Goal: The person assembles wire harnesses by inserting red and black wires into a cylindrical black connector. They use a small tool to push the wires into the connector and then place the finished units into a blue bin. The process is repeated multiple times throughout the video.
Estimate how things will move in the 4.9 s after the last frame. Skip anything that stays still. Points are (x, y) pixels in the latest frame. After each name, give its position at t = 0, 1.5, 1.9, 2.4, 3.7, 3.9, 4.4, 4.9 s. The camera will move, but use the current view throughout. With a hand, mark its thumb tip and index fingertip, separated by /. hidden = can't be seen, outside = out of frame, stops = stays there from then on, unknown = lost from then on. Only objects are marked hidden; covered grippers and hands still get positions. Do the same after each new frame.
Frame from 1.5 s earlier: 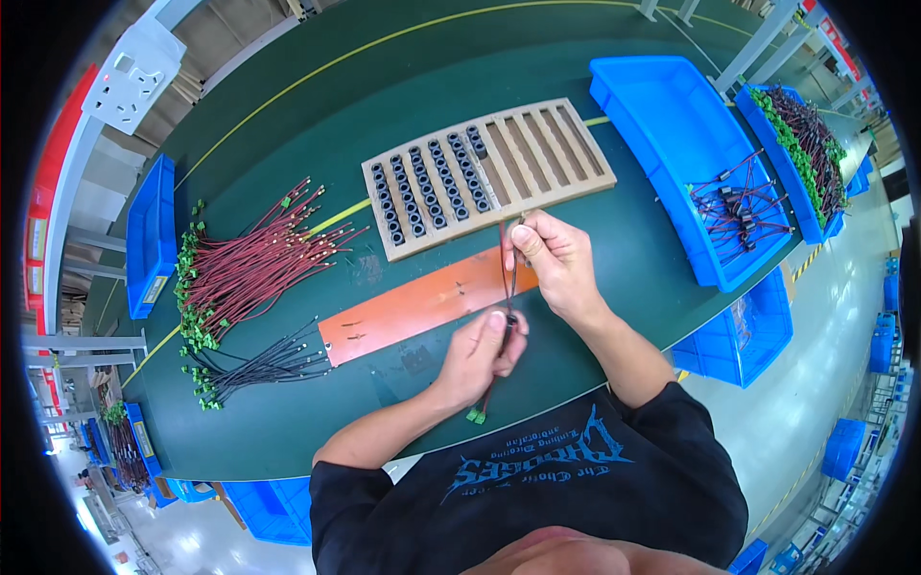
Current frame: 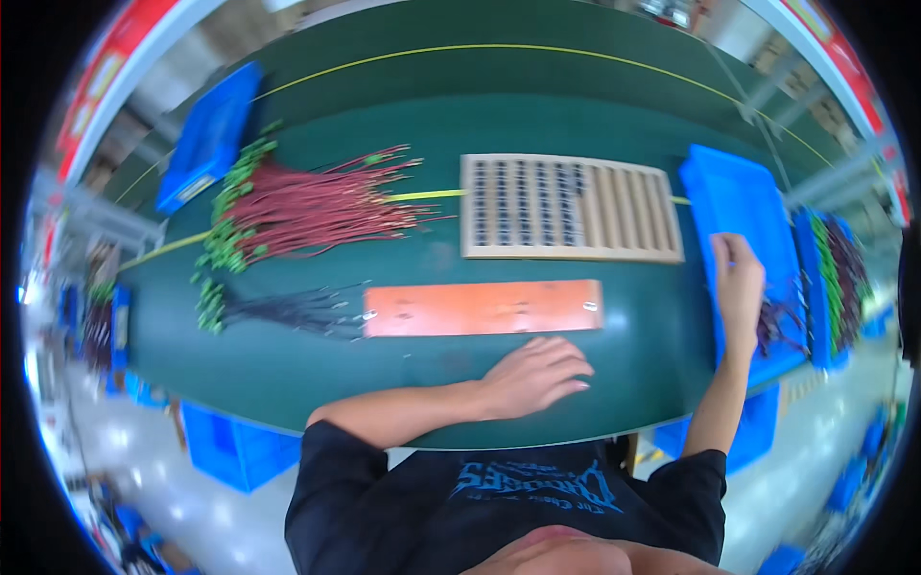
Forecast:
black cylindrical connector: hidden hidden hidden hidden (611, 284) (635, 279) stops
red wire with green plug: hidden hidden hidden hidden (519, 331) (511, 323) (552, 323) (556, 321)
black wire with green plug: hidden hidden (281, 302) (258, 291) (521, 334) (521, 328) (555, 332) (557, 326)
left hand: (578, 388)/(585, 372) (232, 290)/(234, 279) (277, 302)/(280, 294) (228, 293)/(229, 280) (515, 338)/(511, 341) (514, 330)/(514, 335) (554, 330)/(554, 340) (556, 321)/(560, 330)
right hand: (717, 240)/(721, 242) (579, 183)/(592, 182) (577, 182)/(592, 181) (578, 182)/(591, 180) (630, 280)/(609, 269) (647, 280)/(632, 267) stops

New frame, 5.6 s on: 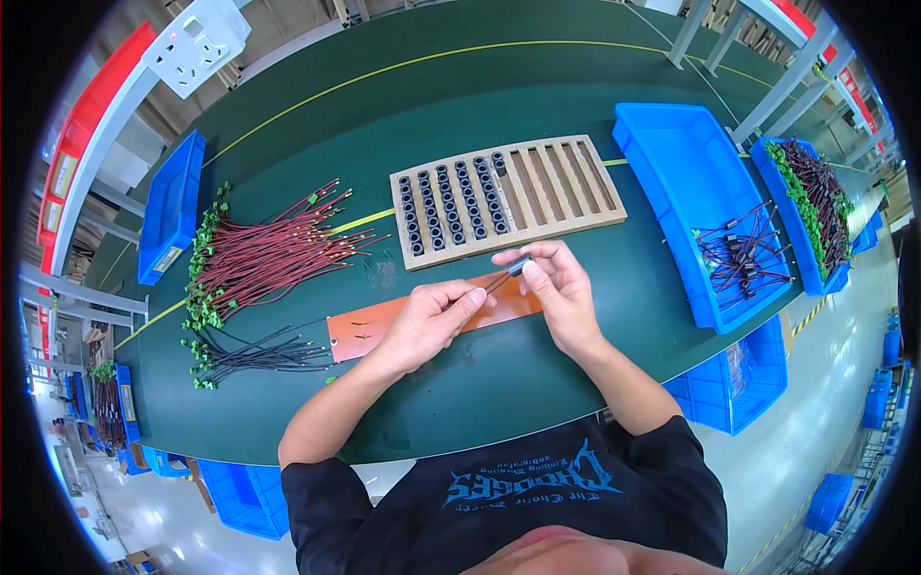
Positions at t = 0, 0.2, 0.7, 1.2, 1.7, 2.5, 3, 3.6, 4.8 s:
black cylindrical connector: (518, 266) (507, 278) (508, 291) (489, 301) (450, 321) (403, 330) (396, 327) (400, 321) (403, 319)
red wire with green plug: (482, 292) (482, 295) (486, 301) (514, 282) (508, 307) (450, 313) (452, 314) (443, 301) (431, 304)
black wire with green plug: (485, 295) (483, 298) (488, 302) (514, 281) (501, 308) (452, 320) (453, 319) (447, 307) (431, 302)
left hand: (482, 293)/(491, 309) (483, 295)/(495, 312) (496, 295)/(506, 304) (452, 323)/(459, 326) (411, 349)/(415, 336) (349, 341)/(354, 330) (353, 335)/(354, 323) (367, 362)/(355, 342) (361, 343)/(367, 325)
right hand: (530, 264)/(522, 248) (514, 280)/(511, 239) (522, 275)/(498, 261) (515, 272)/(485, 277) (459, 314)/(432, 314) (413, 322)/(391, 323) (407, 318)/(386, 321) (406, 307)/(390, 317) (392, 313)/(405, 325)

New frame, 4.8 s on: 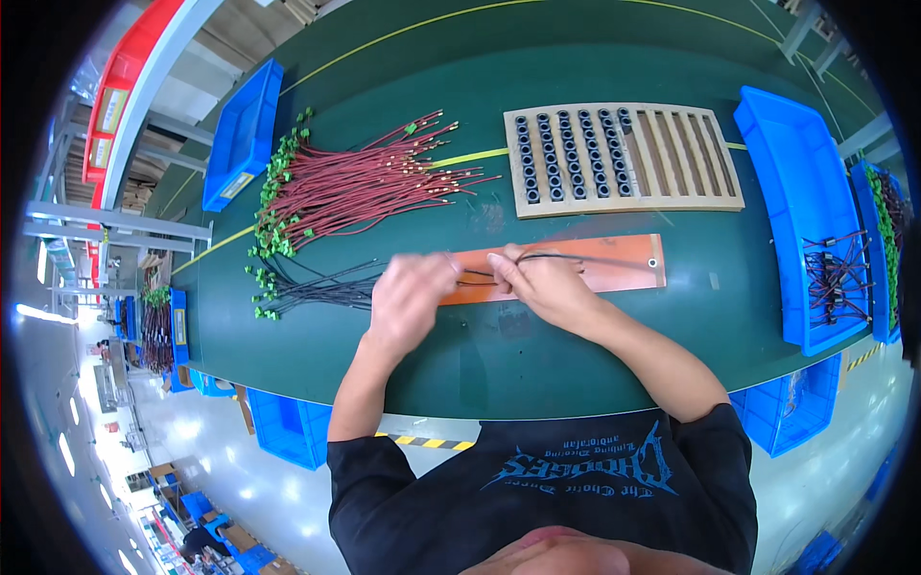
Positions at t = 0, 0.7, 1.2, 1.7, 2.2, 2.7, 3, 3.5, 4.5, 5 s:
black cylindrical connector: (504, 269) (513, 266) (527, 267) (554, 256) (564, 247) (563, 246) (566, 246) (566, 248) (561, 254) (558, 258)
red wire with green plug: (540, 257) (501, 234) (507, 234) (538, 208) (545, 207) (554, 219) (551, 240) (551, 246) (549, 262) (556, 270)
black wire with green plug: (540, 256) (502, 236) (506, 236) (537, 205) (544, 204) (553, 216) (550, 238) (550, 245) (549, 262) (555, 273)
left hand: (457, 289)/(468, 272) (455, 228)/(466, 208) (501, 230)/(502, 223) (511, 231)/(512, 228) (522, 236)/(518, 229) (532, 249)/(520, 242) (539, 260)/(524, 266) (544, 262)/(530, 267) (547, 270)/(540, 267) (548, 272)/(540, 274)
right hand: (495, 261)/(503, 275) (502, 250)/(511, 274) (512, 271)/(515, 270) (558, 256)/(562, 245) (571, 242)/(570, 237) (571, 242)/(572, 238) (572, 242)/(573, 240) (573, 243)/(573, 239) (573, 255)/(580, 246) (576, 255)/(569, 244)

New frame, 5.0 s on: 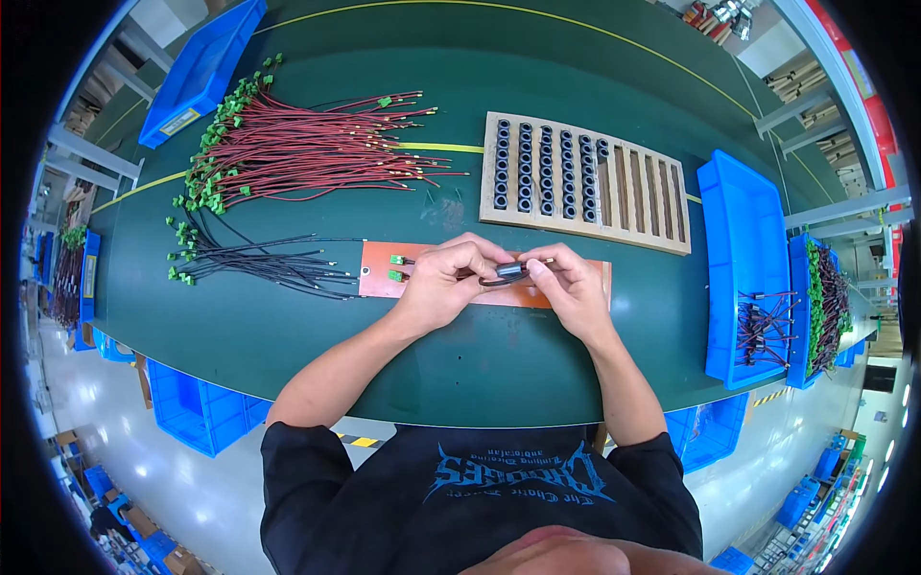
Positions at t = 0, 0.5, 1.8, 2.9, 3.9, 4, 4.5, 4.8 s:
red wire with green plug: (505, 280) (533, 274) (539, 260) (527, 249) (547, 257) stops
black wire with green plug: (504, 283) (530, 276) (538, 263) (534, 259) (543, 264) stops
left hand: (496, 280)/(489, 281) (519, 278)/(526, 262) (522, 267)/(531, 263) (518, 244)/(526, 255) (529, 270)/(528, 269) stops
right hand: (528, 269)/(523, 256) (569, 266)/(566, 263) (558, 257)/(551, 264) (583, 249)/(573, 254) (571, 253)/(566, 229) (575, 251)/(570, 224) (570, 254)/(548, 252) (569, 254)/(547, 254)

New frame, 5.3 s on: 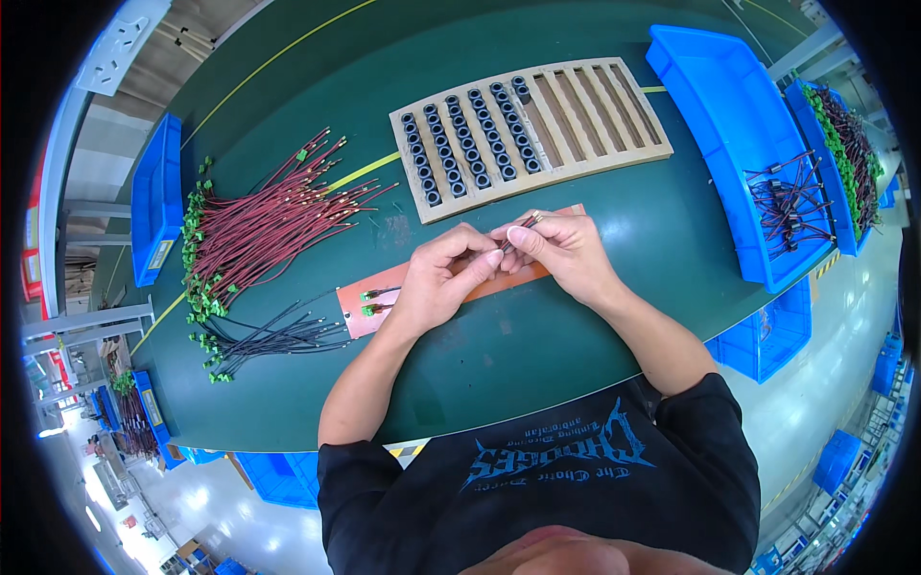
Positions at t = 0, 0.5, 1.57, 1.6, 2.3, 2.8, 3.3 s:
red wire with green plug: (505, 244) (485, 261) (494, 259) stops
black wire with green plug: (505, 247) (483, 263) (493, 260) stops
left hand: (494, 258)/(496, 256) (456, 227)/(473, 225) (468, 286)/(467, 261) (469, 284)/(468, 260) (459, 285)/(459, 267) (473, 283)/(472, 269) (480, 280)/(469, 269)
right hand: (511, 233)/(496, 240) (517, 231)/(512, 239) (536, 232)/(546, 234) (534, 233)/(544, 235) (531, 236)/(545, 240) (531, 237)/(546, 241) (538, 240)/(554, 244)

